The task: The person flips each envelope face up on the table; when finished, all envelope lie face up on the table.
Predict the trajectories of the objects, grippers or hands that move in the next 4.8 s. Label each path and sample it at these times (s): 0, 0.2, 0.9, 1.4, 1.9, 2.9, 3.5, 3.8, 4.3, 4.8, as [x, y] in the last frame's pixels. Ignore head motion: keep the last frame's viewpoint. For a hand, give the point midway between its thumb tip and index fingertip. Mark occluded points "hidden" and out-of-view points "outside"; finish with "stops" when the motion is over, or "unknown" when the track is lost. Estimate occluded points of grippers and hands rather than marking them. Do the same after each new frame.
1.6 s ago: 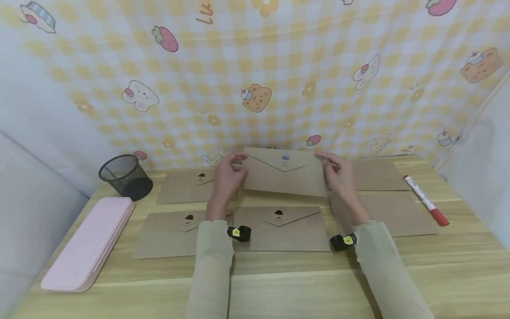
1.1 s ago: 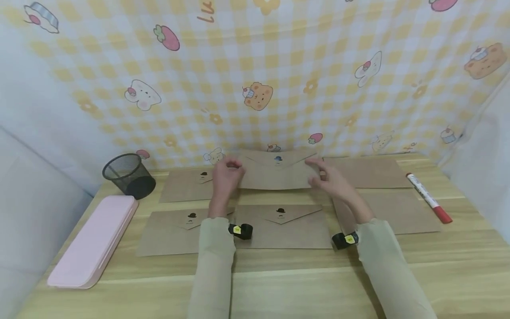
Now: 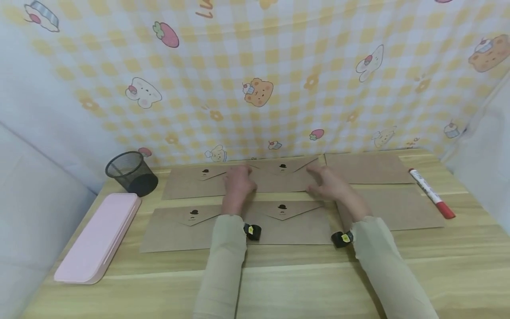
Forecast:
left hand: [250, 180] [251, 180] [250, 180] [256, 160] unknown
right hand: [305, 178] [307, 178] [309, 179] [324, 165] [388, 198] [410, 223] [416, 225] [417, 226] [425, 218] [441, 199]

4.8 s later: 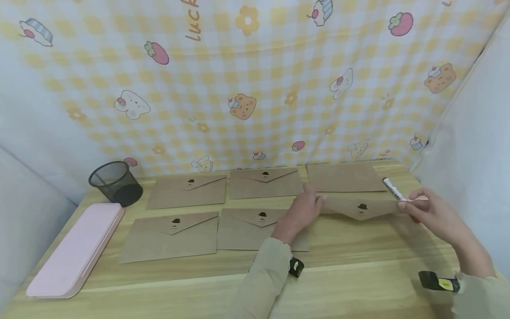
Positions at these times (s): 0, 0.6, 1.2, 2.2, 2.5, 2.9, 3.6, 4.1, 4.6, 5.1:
brown paper envelope with hat print: [361, 208] [358, 202] [358, 198] [361, 199] [361, 200] [360, 202] [356, 207] [355, 213] stops
left hand: [314, 190] [317, 196] [320, 194] [317, 191] [318, 194] [318, 198] [318, 204] [319, 206] [320, 209] [318, 215]
right hand: [406, 203] [399, 196] [395, 196] [402, 191] [401, 192] [397, 193] [384, 201] [382, 207] [380, 208] [385, 203]

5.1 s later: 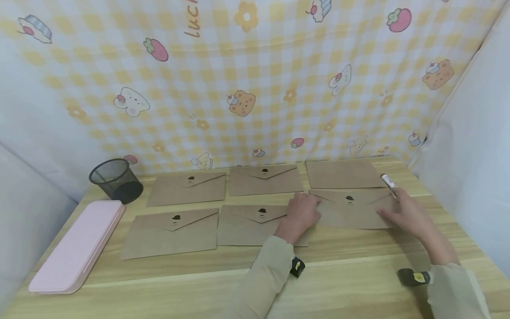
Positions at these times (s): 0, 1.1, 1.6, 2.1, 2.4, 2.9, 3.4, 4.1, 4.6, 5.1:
right hand: [384, 199] [381, 206] [380, 207] [380, 207] [380, 207] [380, 209] [381, 211] [379, 208] stops

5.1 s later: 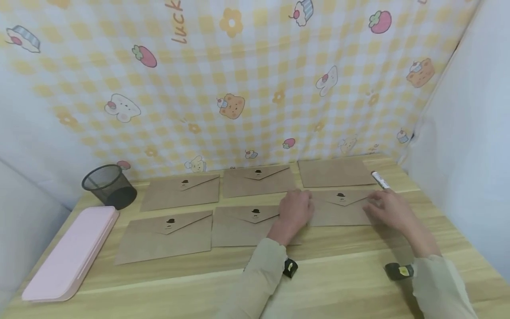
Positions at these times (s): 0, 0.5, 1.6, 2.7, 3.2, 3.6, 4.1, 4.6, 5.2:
brown paper envelope with hat print: [335, 172] [335, 172] [331, 173] [336, 172] [335, 173] [331, 173] [329, 171] [325, 167] [328, 160]
left hand: [308, 202] [309, 201] [302, 182] [301, 171] [297, 169] [298, 169] [291, 171] [289, 160] [291, 155]
right hand: [366, 203] [365, 202] [345, 182] [362, 174] [366, 168] [359, 172] [357, 170] [357, 168] [361, 162]

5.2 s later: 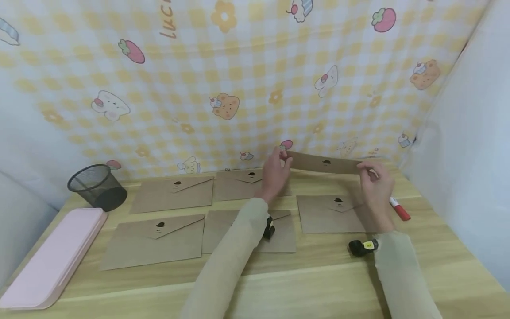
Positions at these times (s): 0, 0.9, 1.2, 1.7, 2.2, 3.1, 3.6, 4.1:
brown paper envelope with hat print: [326, 164] [308, 172] [309, 182] [301, 180] [313, 181] [330, 178] stops
left hand: [288, 158] [264, 160] [271, 170] [266, 168] [286, 180] [300, 186] [318, 223] [303, 245]
right hand: [361, 167] [350, 153] [342, 161] [331, 175] [342, 180] [356, 183] unknown

